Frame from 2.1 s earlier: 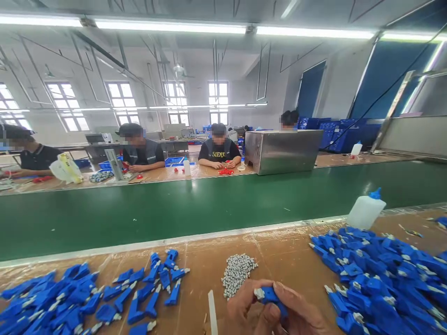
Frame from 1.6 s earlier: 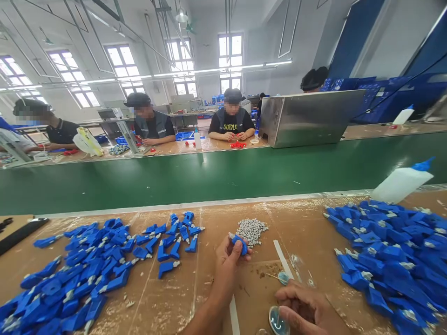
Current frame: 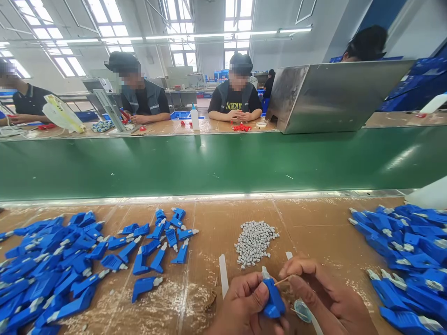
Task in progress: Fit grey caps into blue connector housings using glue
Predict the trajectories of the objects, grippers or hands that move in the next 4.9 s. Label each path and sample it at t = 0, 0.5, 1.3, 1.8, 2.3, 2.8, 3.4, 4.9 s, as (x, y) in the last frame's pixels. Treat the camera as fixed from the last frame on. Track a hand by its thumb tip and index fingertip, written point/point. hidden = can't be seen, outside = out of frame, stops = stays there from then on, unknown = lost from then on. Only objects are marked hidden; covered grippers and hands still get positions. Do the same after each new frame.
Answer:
blue connector housing: (272, 297) (274, 300) (250, 273) (229, 255) (230, 259) (242, 266) (238, 264) (260, 304)
thin wooden glue stick: (281, 281) (280, 285) outside hidden hidden hidden hidden hidden
small grey cap: hidden hidden hidden hidden hidden hidden (267, 277) (278, 276)
left hand: (264, 285)/(276, 296) (269, 287)/(279, 300) (249, 264)/(256, 263) (229, 250)/(233, 247) (229, 250)/(236, 251) (235, 258)/(246, 258) (233, 254)/(243, 257) (260, 282)/(271, 310)
right hand: (292, 276)/(286, 284) (289, 282)/(284, 297) outside (277, 257)/(269, 262) (271, 251)/(269, 263) (276, 252)/(273, 263) (270, 271)/(274, 286) (277, 266)/(282, 285)

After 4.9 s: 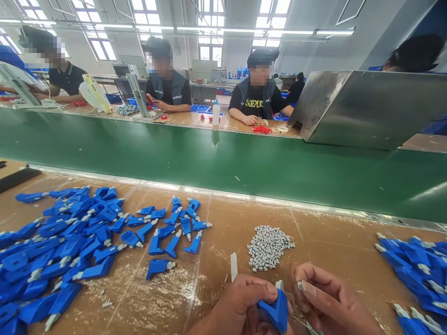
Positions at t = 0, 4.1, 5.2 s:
left hand: (278, 287)/(288, 317) (267, 269)/(265, 248) unknown
right hand: (303, 275)/(301, 295) (386, 299)/(400, 306) outside

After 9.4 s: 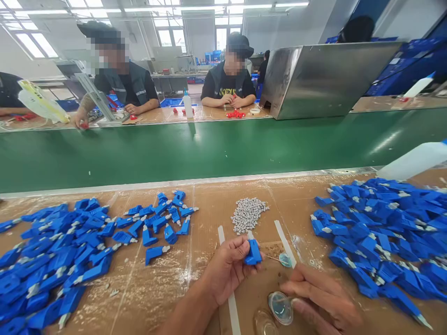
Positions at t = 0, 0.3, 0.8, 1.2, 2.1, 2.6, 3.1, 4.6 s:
blue connector housing: (253, 251) (228, 230) (229, 233) (242, 244) (249, 263) (251, 263) (253, 263) hidden
small grey cap: hidden hidden hidden (261, 232) (259, 245) (258, 253) (261, 256) hidden
left hand: (254, 242)/(257, 249) (229, 227)/(232, 225) (228, 225)/(233, 230) (238, 232)/(245, 239) (250, 248)/(253, 262) (251, 246)/(250, 259) (254, 248)/(253, 259) (267, 242)/(270, 241)
right hand: (300, 296)/(282, 284) (270, 233)/(261, 234) (250, 226)/(253, 232) (260, 228)/(261, 237) (266, 260)/(250, 255) (268, 255)/(262, 236) (261, 254)/(251, 251) (299, 221)/(306, 233)

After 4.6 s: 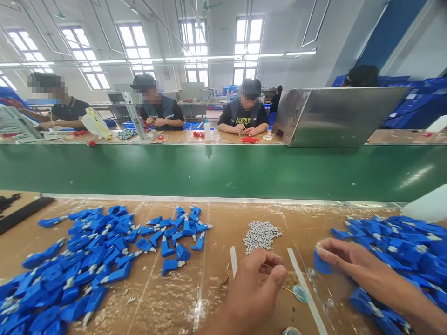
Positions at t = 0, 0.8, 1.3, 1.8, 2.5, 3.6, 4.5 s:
blue connector housing: (322, 261) (262, 262) (265, 268) (266, 273) (269, 274) (269, 273) (259, 266)
thin wooden glue stick: hidden outside (293, 311) (288, 284) (277, 264) outside hidden
left hand: (282, 264)/(284, 266) (265, 251)/(268, 257) (264, 257)/(267, 262) (267, 258)/(276, 270) (269, 259)/(272, 279) (269, 259)/(275, 270) (253, 254)/(265, 264)
right hand: (315, 249)/(323, 264) outside unknown

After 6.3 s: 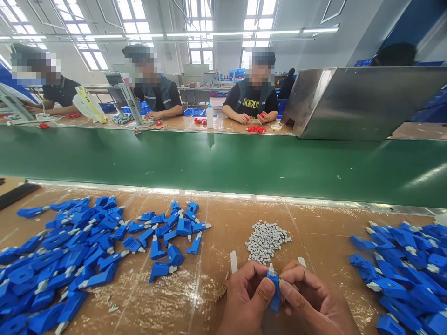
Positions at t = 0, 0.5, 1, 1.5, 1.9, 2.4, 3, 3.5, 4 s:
blue connector housing: (274, 290) (282, 306) (271, 289) hidden hidden hidden hidden hidden hidden
blue connector housing: hidden hidden hidden hidden hidden hidden (332, 323) (254, 250) (257, 256)
small grey cap: (281, 284) (291, 299) hidden hidden hidden hidden hidden hidden hidden
left hand: (271, 280)/(274, 287) (278, 297)/(278, 301) (272, 275)/(271, 284) (219, 241)/(215, 225) (289, 297)/(295, 280) outside/(346, 287) outside/(342, 311) (259, 250)/(259, 235) (260, 252)/(260, 240)
right hand: (282, 281)/(279, 293) (294, 298)/(276, 280) (291, 293)/(267, 272) unknown

